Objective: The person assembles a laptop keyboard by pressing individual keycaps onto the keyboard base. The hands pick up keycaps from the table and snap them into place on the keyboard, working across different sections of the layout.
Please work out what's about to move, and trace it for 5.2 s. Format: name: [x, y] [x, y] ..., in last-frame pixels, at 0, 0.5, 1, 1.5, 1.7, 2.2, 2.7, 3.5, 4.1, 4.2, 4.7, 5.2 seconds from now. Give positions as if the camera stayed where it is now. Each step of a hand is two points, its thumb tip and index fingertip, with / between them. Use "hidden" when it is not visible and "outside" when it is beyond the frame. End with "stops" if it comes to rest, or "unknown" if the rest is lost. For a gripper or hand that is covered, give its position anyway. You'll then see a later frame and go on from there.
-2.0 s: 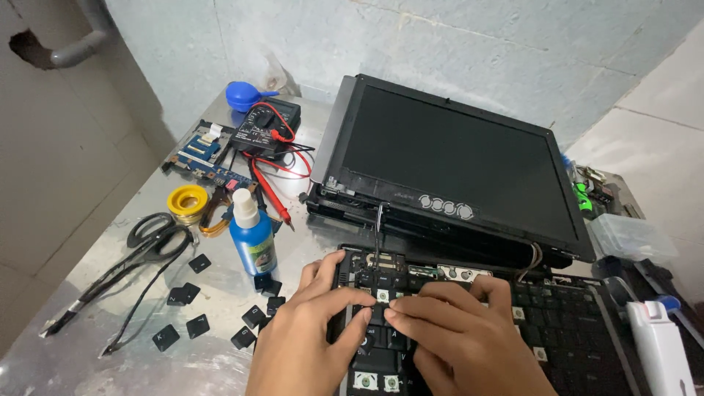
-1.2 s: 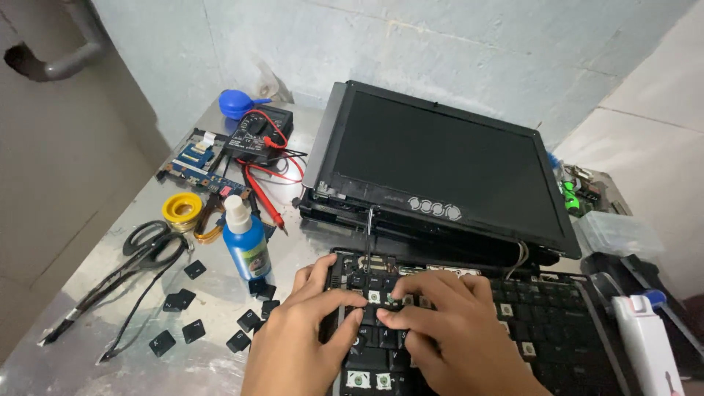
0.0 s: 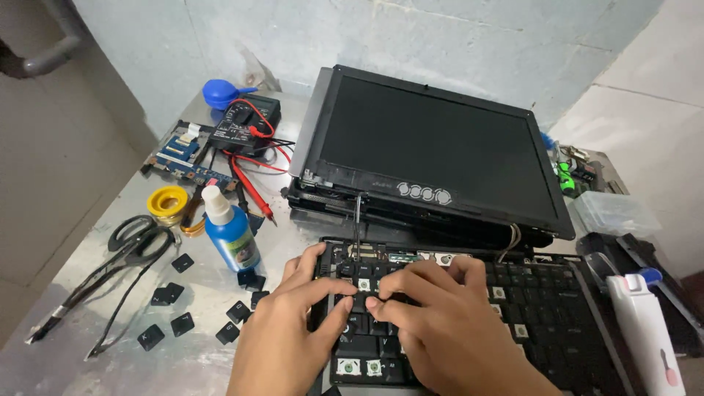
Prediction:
left hand: [344, 303]/[355, 296] [342, 307]/[355, 295] [342, 306]/[354, 297] [343, 307]/[355, 297] [342, 307]/[354, 299] [343, 306]/[354, 301] [343, 306]/[354, 298] [344, 307]/[355, 297] [344, 306]/[353, 299] [344, 306]/[353, 298] [343, 306]/[355, 299] [342, 308]/[353, 312]
right hand: [393, 308]/[380, 321] [408, 312]/[372, 315] [403, 311]/[367, 311] [381, 311]/[363, 301] [379, 310]/[370, 307] [383, 319]/[375, 317] [388, 327]/[374, 321] [399, 318]/[376, 309] [379, 308]/[377, 304] [376, 306]/[376, 303] [372, 298]/[380, 307] [375, 300]/[387, 309]

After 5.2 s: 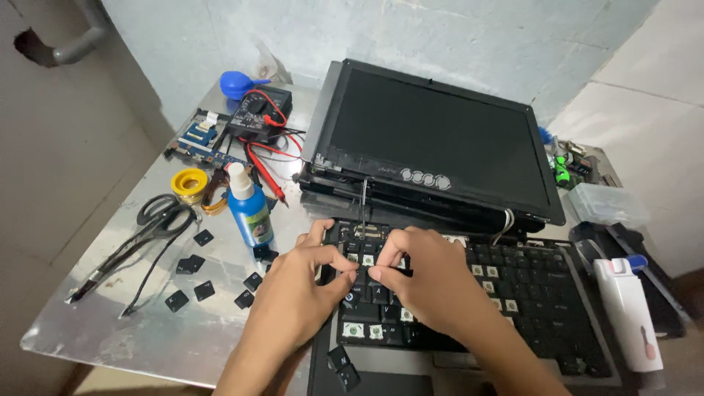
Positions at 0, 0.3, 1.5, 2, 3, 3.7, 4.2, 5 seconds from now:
left hand: [346, 278]/[356, 282] [350, 277]/[361, 274] [352, 275]/[358, 276] [353, 271]/[358, 275] [353, 273]/[360, 275] [354, 272]/[359, 278] [355, 271]/[362, 274] [348, 263]/[356, 263]
right hand: [376, 272]/[387, 279] [380, 270]/[384, 274] [376, 271]/[383, 277] [394, 288]/[371, 285] [412, 299]/[380, 293] [408, 293]/[378, 289] [407, 291]/[378, 281] [404, 304]/[361, 274]

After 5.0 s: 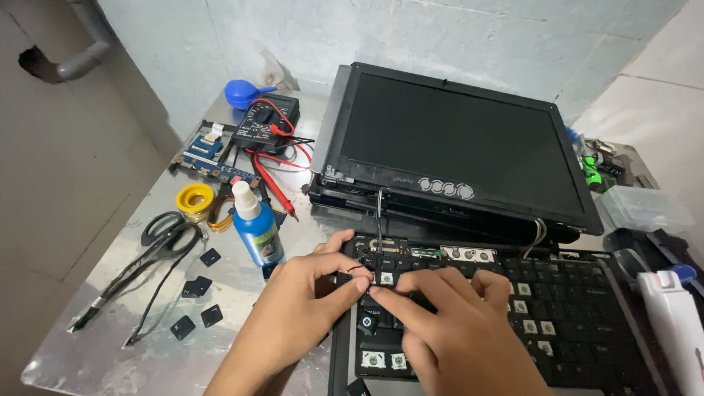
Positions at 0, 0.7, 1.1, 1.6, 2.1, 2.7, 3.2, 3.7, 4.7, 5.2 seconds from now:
black keycap: [370, 300] [370, 300] [367, 299] [371, 294] [373, 293] [372, 296] [378, 293] [385, 279] [417, 373] hidden
small white plastic key hinge: hidden hidden hidden hidden hidden hidden [369, 294] [381, 277] [404, 370] [413, 321]
left hand: [364, 284]/[373, 283] [353, 275]/[366, 260] [351, 275]/[363, 256] [348, 269]/[362, 257] [359, 273]/[342, 309] [362, 283]/[368, 296] [360, 282]/[357, 308] [364, 283]/[365, 302] [364, 280]/[361, 303] [362, 279]/[356, 306]
right hand: [428, 328]/[379, 296] [401, 317]/[371, 301] [368, 293]/[374, 274] [378, 297]/[376, 259] [377, 295]/[380, 261] [382, 293]/[378, 255] [383, 308]/[376, 287] [393, 272]/[387, 279] [409, 384]/[405, 364] [423, 325]/[415, 328]

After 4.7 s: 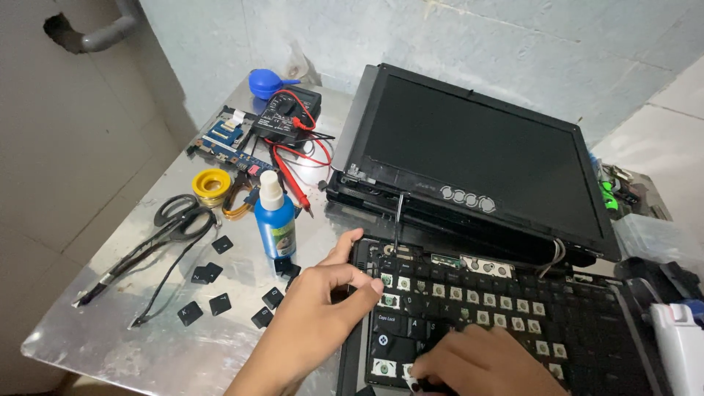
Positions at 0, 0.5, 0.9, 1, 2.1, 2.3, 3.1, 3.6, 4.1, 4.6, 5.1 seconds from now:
small white plastic key hinge: [410, 381] [426, 331] [388, 302] stops
left hand: [380, 284]/[375, 308] [378, 284]/[370, 310] [378, 283]/[372, 311] [378, 283]/[372, 310] [377, 296]/[375, 303] [378, 296]/[373, 304] [375, 297]/[370, 302] [376, 298]/[368, 303] [379, 293]/[375, 302] [380, 281]/[374, 304] [381, 290]/[376, 303]
right hand: [415, 395]/[411, 374] [436, 336]/[428, 339] [396, 301]/[400, 315] [394, 301]/[399, 311] [402, 303]/[402, 304] [403, 310]/[398, 306] [400, 318]/[402, 317] [403, 305]/[404, 301] [402, 303]/[406, 302] [403, 303]/[410, 310] [403, 303]/[403, 302]

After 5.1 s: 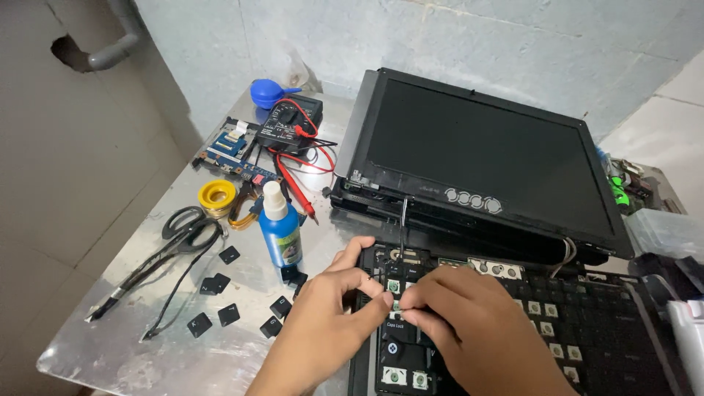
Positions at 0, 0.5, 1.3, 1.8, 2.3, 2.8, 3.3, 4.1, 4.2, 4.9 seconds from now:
left hand: [389, 298]/[383, 310] [385, 300]/[380, 310] [379, 287]/[375, 317] [324, 229]/[376, 242] [322, 229]/[379, 248] [319, 229]/[378, 260] [323, 227]/[381, 277] [337, 240]/[383, 295] [355, 254]/[378, 307] [384, 294]/[365, 316]
right hand: [411, 310]/[411, 309] [413, 309]/[412, 318] [410, 306]/[407, 312] [393, 304]/[385, 308] [404, 303]/[387, 303] [382, 304]/[376, 317] [396, 306]/[400, 313] [415, 296]/[419, 297] [411, 299]/[413, 300] [405, 305]/[395, 284]

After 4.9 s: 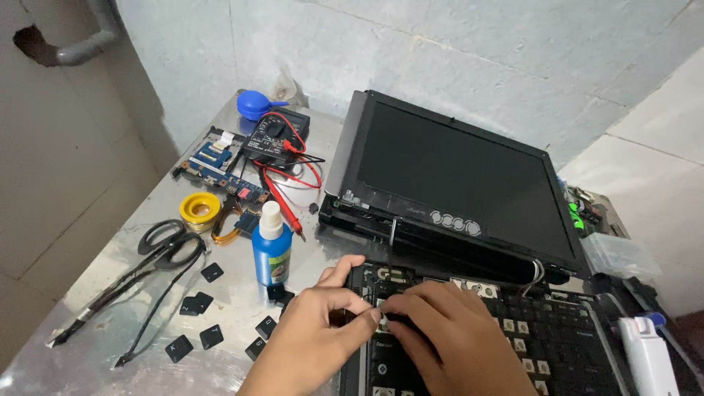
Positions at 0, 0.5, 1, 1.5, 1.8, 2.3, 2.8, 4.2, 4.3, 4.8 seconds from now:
left hand: [374, 314]/[356, 336] [372, 323]/[371, 331] stops
right hand: [394, 324]/[384, 304] [387, 308]/[379, 313] [407, 312]/[379, 308] [378, 305]/[377, 303] [386, 319]/[375, 308] [394, 320]/[381, 326] [385, 327]/[380, 321] [404, 334]/[400, 325] [402, 335]/[395, 324] [402, 337]/[393, 320]

